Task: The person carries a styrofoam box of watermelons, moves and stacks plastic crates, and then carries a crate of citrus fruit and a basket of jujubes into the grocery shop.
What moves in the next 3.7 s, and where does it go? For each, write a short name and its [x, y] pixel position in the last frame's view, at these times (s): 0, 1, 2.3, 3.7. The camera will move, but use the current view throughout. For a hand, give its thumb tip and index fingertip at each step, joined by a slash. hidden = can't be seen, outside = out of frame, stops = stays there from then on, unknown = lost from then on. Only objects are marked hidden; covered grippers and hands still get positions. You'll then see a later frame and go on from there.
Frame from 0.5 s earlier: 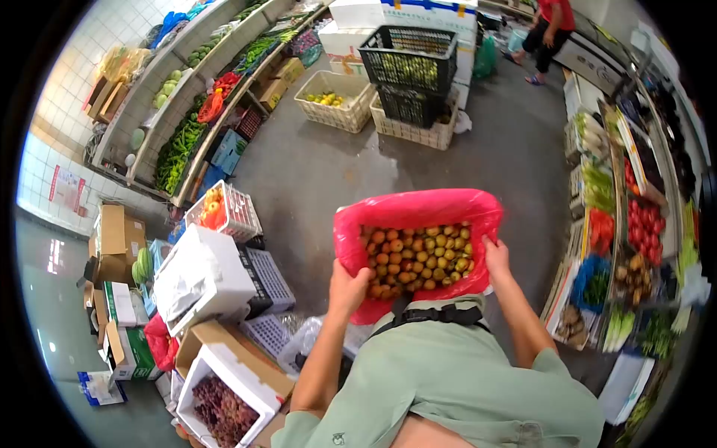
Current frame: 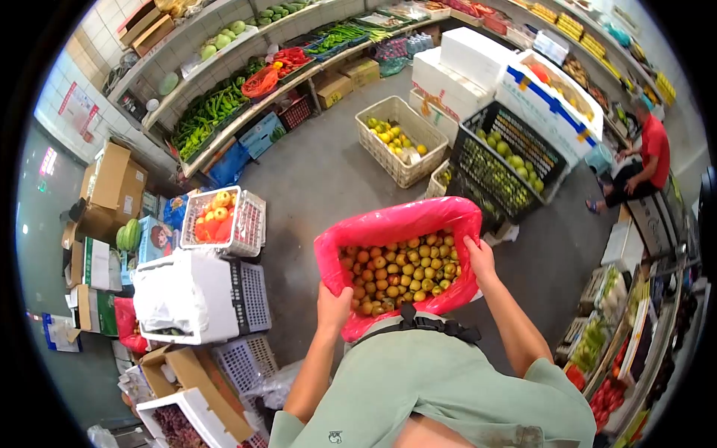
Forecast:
basket of jujubes with red plastic liner: [400, 268] [385, 91] [398, 104] [398, 104]
left hand: [348, 287]/[339, 279] [356, 100]/[350, 102] [368, 145]/[363, 146] [497, 370]/[498, 367]
right hand: [468, 237]/[464, 242] [422, 77]/[423, 89] [410, 110]/[410, 100] [410, 294]/[406, 289]

